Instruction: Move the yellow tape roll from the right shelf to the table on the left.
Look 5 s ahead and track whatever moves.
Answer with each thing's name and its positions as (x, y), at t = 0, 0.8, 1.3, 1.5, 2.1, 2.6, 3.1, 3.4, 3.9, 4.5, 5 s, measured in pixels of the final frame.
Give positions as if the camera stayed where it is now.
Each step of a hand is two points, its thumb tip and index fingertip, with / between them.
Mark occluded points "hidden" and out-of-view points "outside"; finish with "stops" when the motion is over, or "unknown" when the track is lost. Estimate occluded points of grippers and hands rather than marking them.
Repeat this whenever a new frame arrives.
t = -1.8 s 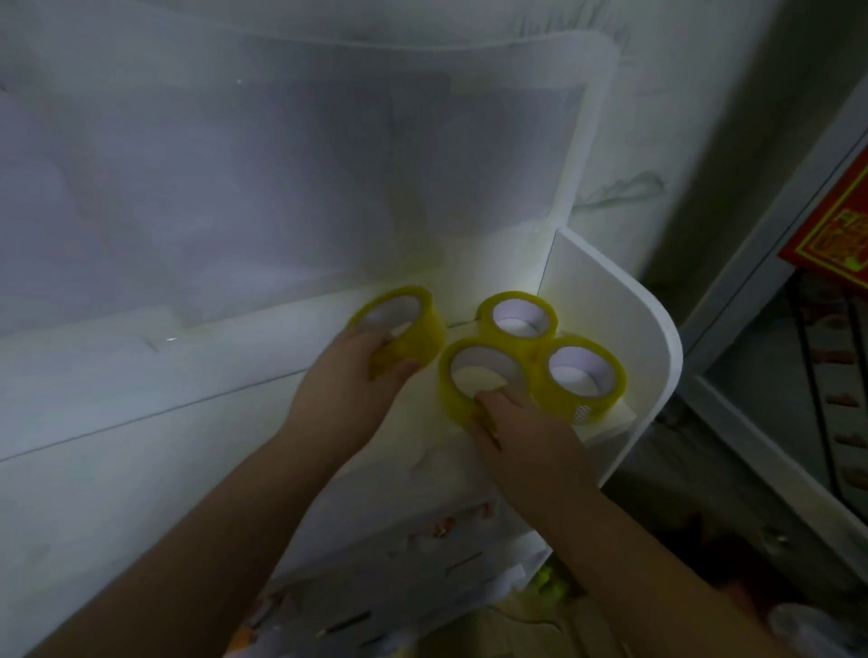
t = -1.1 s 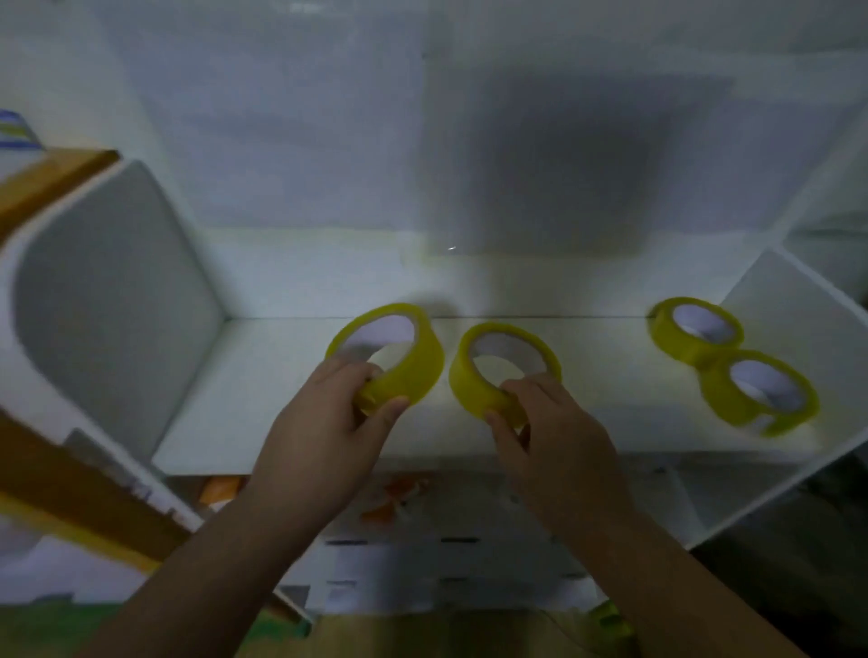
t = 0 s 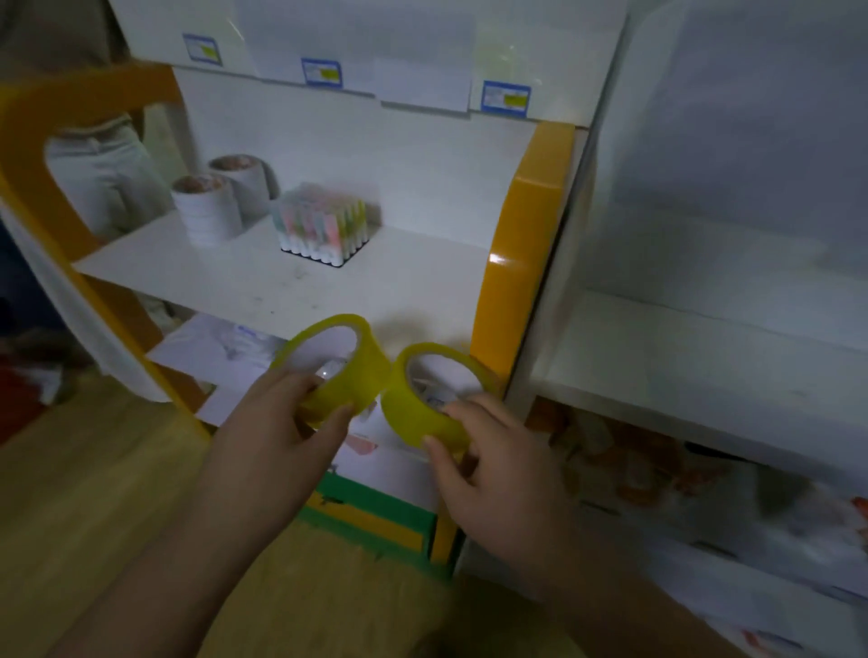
yellow tape roll: (332, 366) (396, 227) (441, 253) (445, 252) (438, 256) (438, 256) (438, 256) (438, 256) (438, 256) hidden hidden
yellow tape roll: (438, 395) (393, 282) (409, 282) (426, 262) (437, 215) (444, 225) (444, 227) (444, 227) (444, 227) hidden hidden
left hand: (355, 405)/(324, 425) (389, 246)/(385, 248) (427, 263)/(438, 261) (429, 261)/(444, 253) (384, 265)/(397, 249) (382, 264)/(396, 250) (379, 254)/(392, 239) (369, 239)/(382, 223) (441, 329)/(454, 308) (769, 530)/(797, 472) outside
right hand: (429, 433)/(435, 406) (370, 307)/(379, 299) (387, 304)/(400, 300) (401, 284)/(418, 284) (423, 232)/(437, 224) (427, 251)/(442, 231) (414, 240)/(439, 218) (371, 267)/(397, 246) (503, 389)/(533, 364) outside outside

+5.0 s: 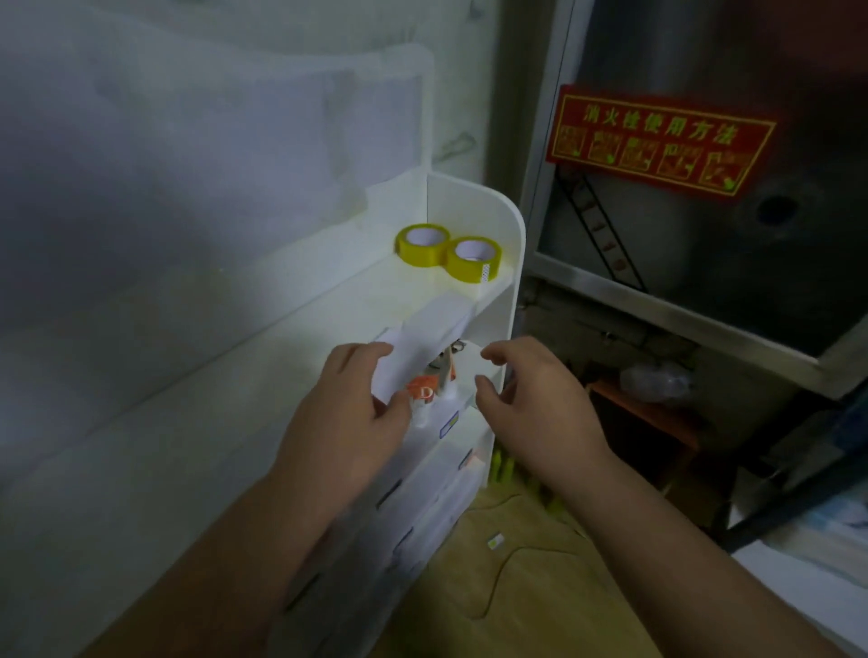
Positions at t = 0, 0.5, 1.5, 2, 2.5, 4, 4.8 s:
yellow tape roll: (423, 244) (423, 244) (424, 244) (419, 256) (378, 281) hidden outside
yellow tape roll with white tab: (473, 259) (473, 259) (490, 247) (501, 239) (457, 242) outside outside
left hand: (406, 387)/(394, 339) (433, 283)/(421, 252) (451, 244)/(436, 226) (445, 256)/(438, 261) (412, 282)/(404, 281) unknown
right hand: (479, 372)/(478, 352) (483, 271)/(482, 249) (496, 257)/(492, 259) (509, 249)/(501, 245) (468, 255)/(459, 244) outside unknown

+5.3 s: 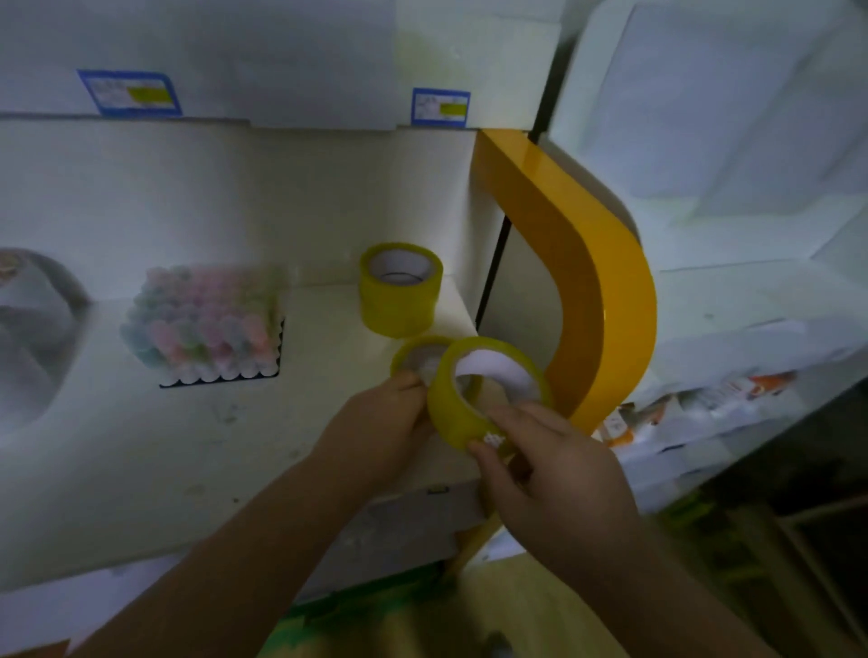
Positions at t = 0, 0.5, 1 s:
yellow tape roll: (423, 369) (415, 402) (415, 402)
yellow tape roll with white tab: (487, 395) (449, 359) (442, 358)
left hand: (440, 416)/(435, 416) (376, 413)/(378, 391) (369, 414)/(375, 391)
right hand: (475, 439)/(476, 409) (437, 395)/(442, 372) (428, 392)/(432, 372)

